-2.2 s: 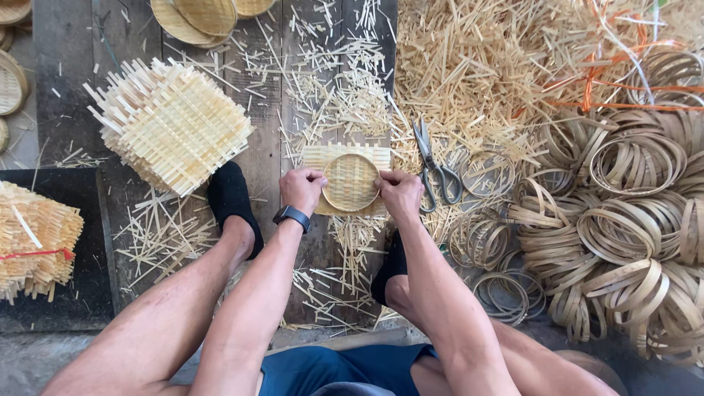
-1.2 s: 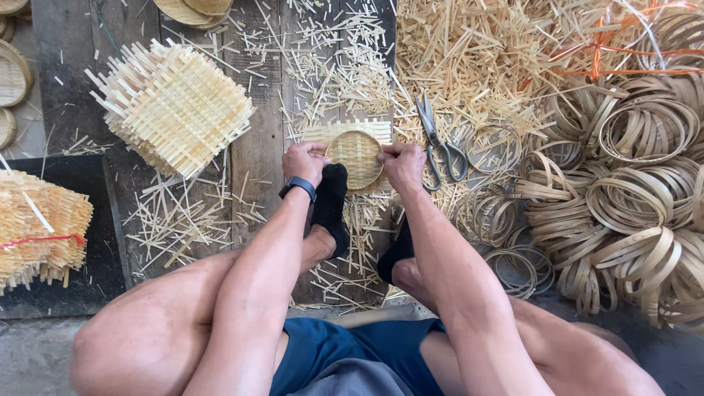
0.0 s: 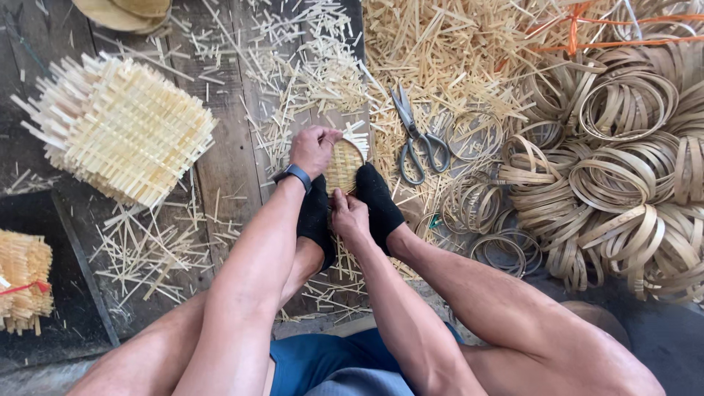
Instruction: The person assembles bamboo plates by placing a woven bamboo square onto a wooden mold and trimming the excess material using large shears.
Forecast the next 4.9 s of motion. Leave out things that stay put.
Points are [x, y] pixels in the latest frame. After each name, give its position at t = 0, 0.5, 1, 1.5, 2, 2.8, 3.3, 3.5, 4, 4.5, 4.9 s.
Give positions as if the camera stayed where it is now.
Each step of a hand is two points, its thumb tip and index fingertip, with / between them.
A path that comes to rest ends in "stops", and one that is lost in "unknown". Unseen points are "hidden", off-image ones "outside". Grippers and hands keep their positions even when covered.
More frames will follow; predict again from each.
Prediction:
large metal shears: [415, 137] [415, 137] [415, 137] [407, 155] [404, 172] [400, 162] [398, 159] [392, 161] [396, 163] [390, 158] [389, 163]
round wooden mold with block handle: hidden hidden [330, 157] [331, 169] [341, 159] stops
woven bamboo mat: [344, 165] [336, 175] [323, 162] [329, 157] [339, 151] [347, 150] [343, 152] stops
left hand: [339, 135]/[335, 136] [334, 144]/[332, 145] [327, 176]/[330, 186] [337, 175]/[337, 149] [344, 172]/[339, 144] [354, 170]/[349, 144] [349, 174]/[346, 146] [346, 174]/[353, 146] [352, 174]/[343, 145] [354, 181]/[353, 153] [357, 182]/[358, 155]
right hand: [335, 190]/[328, 204] [354, 159]/[361, 170] [490, 165]/[499, 169] [409, 185]/[422, 167] [403, 188]/[420, 173] [408, 171]/[423, 158] [404, 171]/[426, 156] [402, 172]/[419, 170] [398, 178]/[424, 161] stops

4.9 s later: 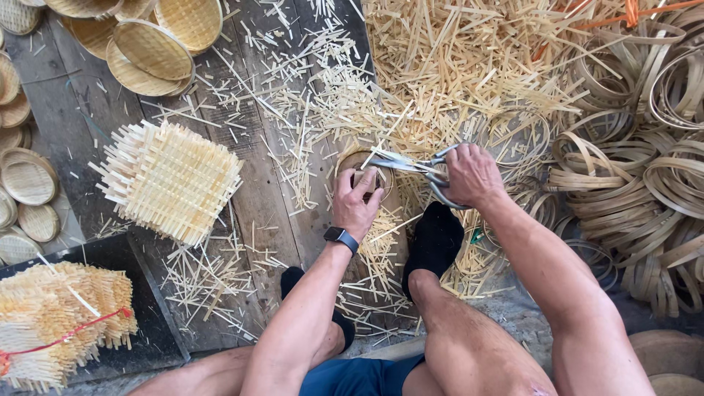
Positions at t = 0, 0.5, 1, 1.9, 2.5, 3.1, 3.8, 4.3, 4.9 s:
large metal shears: [421, 167] [414, 165] [409, 165] [442, 142] [435, 156] stops
round wooden mold with block handle: [364, 176] [363, 179] [369, 182] [369, 185] [380, 194] [378, 194] [371, 182] [369, 188] [387, 191]
woven bamboo mat: [363, 171] [363, 175] [369, 179] [369, 183] [380, 192] [378, 191] [371, 182] [367, 188] [365, 188]
bamboo ring: [364, 176] [363, 179] [369, 182] [369, 185] [380, 192] [378, 191] [371, 182] [367, 188] [365, 188]
left hand: [381, 194]/[377, 168] [372, 195]/[364, 170] [380, 196]/[380, 173] [373, 199]/[379, 183] [370, 164]/[365, 160] [359, 165]/[354, 158] [352, 203]/[352, 198] [350, 198]/[350, 196] [348, 173]/[358, 175]
right hand: [430, 179]/[460, 159] [424, 180]/[451, 156] [421, 178]/[444, 155] [452, 164]/[476, 158] [398, 180]/[399, 179] [397, 183]/[401, 183] [393, 196]/[397, 198] [387, 196]/[396, 185] [400, 193]/[395, 196]

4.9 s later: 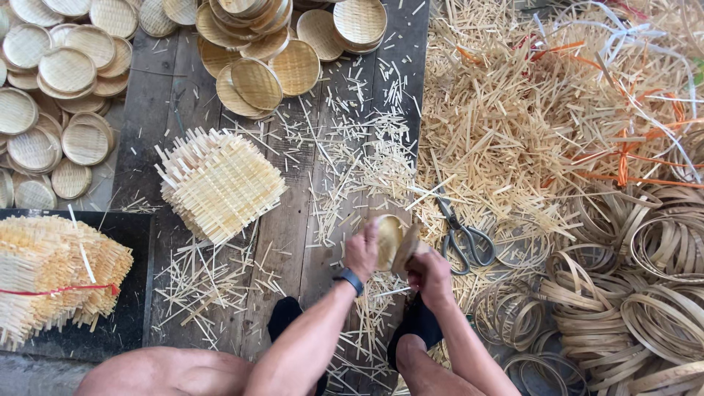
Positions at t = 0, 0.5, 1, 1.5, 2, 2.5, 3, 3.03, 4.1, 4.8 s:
round wooden mold with block handle: [408, 249] [427, 249] [379, 237] [374, 235] hidden hidden hidden hidden hidden hidden
woven bamboo mat: [386, 241] outside hidden hidden hidden hidden hidden hidden hidden hidden
bamboo ring: [386, 241] outside hidden hidden hidden hidden hidden hidden hidden hidden
woven bamboo mat: [229, 188] [229, 188] [229, 188] [233, 175] [373, 232] [378, 238] [378, 240] [379, 239] [377, 233] [396, 242]
woven bamboo mat: hidden hidden hidden hidden [380, 176] [400, 177] [430, 155] [440, 145] [266, 207] [266, 207]
left hand: [377, 223]/[381, 228] [321, 110]/[340, 118] [359, 234]/[352, 218] [251, 211]/[243, 190] [365, 262]/[383, 254] [354, 236]/[349, 228] [355, 239]/[347, 229] [356, 238]/[347, 229] [353, 235]/[347, 224] [333, 214]/[307, 203]
right hand: [421, 254]/[413, 255] [446, 254]/[429, 254] [396, 246]/[394, 253] [397, 244]/[394, 241] [426, 233]/[411, 233] [403, 240]/[405, 238] [454, 181]/[455, 182] [457, 180]/[458, 183] [403, 237]/[409, 234] [549, 224]/[555, 201]

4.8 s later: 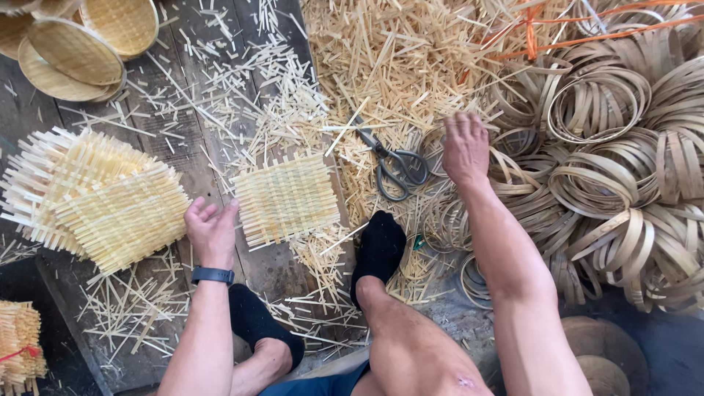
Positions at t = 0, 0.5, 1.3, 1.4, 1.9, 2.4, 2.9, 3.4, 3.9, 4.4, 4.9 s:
bamboo ring: hidden [519, 137] [434, 319] [400, 332] [334, 320] [326, 239] [322, 219] [310, 199] [310, 196] stops
left hand: [235, 204]/[202, 201] [238, 192]/[222, 185] [393, 254]/[417, 241] [336, 245]/[392, 264] [267, 234]/[310, 276] [258, 222]/[276, 234] [288, 213]/[282, 238] [277, 202]/[275, 200] [280, 201]/[275, 197] [282, 194]/[277, 191] [282, 188]/[277, 187]
right hand: [453, 139]/[451, 114] [526, 127]/[536, 126] [435, 295]/[437, 287] [386, 305]/[364, 306] [305, 295]/[302, 286] [387, 217]/[379, 245] [357, 207]/[381, 236] [336, 190]/[340, 184] [332, 188]/[337, 179] [335, 182]/[338, 174] [335, 187]/[340, 181]

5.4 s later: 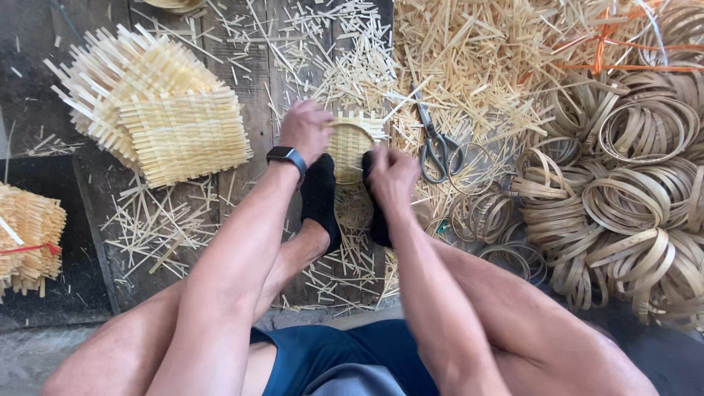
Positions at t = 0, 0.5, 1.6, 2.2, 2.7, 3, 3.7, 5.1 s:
large metal shears: [432, 136] [432, 136] [432, 136] [429, 160] [407, 165] [413, 159] [415, 162] [404, 163]
round wooden mold with block handle: hidden hidden [349, 165] [354, 156] [362, 156] [364, 155] [362, 158] [367, 164]
woven bamboo mat: [350, 146] [357, 144] [369, 167] [370, 140] [377, 138] [378, 138] [380, 143] [387, 151]
bamboo ring: [347, 153] [350, 151] [349, 165] [353, 156] [361, 156] [363, 155] [361, 158] [367, 164]
left hand: [333, 126]/[333, 119] [357, 116]/[352, 119] [342, 195]/[347, 188] [356, 168]/[367, 137] [373, 167]/[357, 142] [374, 170]/[359, 142] [372, 175]/[373, 147] [368, 182]/[370, 156]
right hand: [379, 149]/[375, 163] [350, 173]/[356, 190] [432, 198]/[431, 197] [430, 182]/[440, 174] [413, 185]/[430, 174] [417, 177]/[437, 163] [429, 171]/[442, 161] [414, 175]/[436, 161]

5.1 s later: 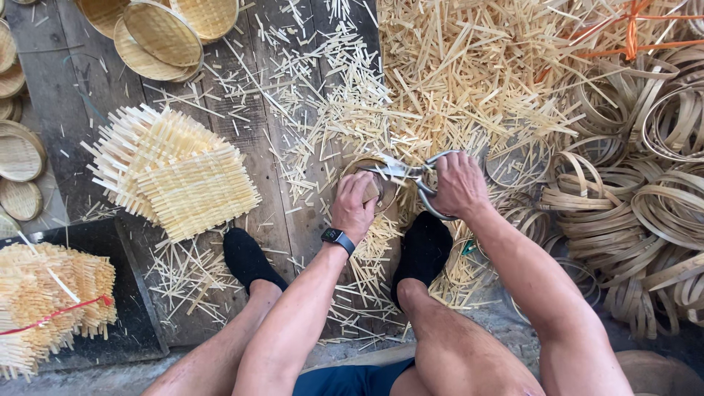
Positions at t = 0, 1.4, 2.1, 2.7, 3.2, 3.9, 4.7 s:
large metal shears: [415, 172] [459, 142] [449, 143] stops
round wooden mold with block handle: [370, 181] [365, 184] [373, 189] [367, 197] [380, 194] [369, 187] [351, 188]
woven bamboo mat: [368, 176] [365, 182] [372, 192] [365, 196] [353, 195] hidden hidden
woven bamboo mat: [199, 191] [199, 191] [199, 191] [199, 191] [199, 191] [199, 191] [217, 182]
bamboo ring: [370, 181] [365, 183] [372, 192] [365, 196] [353, 195] hidden hidden
left hand: [374, 198]/[370, 173] [365, 181]/[339, 156] [353, 172]/[351, 171] [349, 203]/[348, 196] [334, 173]/[336, 180] [352, 181]/[353, 181] [181, 193]/[172, 198]
right hand: [425, 185]/[449, 165] [458, 173]/[483, 151] [396, 178]/[398, 183] [390, 192]/[401, 205] [396, 191]/[391, 188] [402, 180]/[375, 179] [367, 189]/[366, 185]

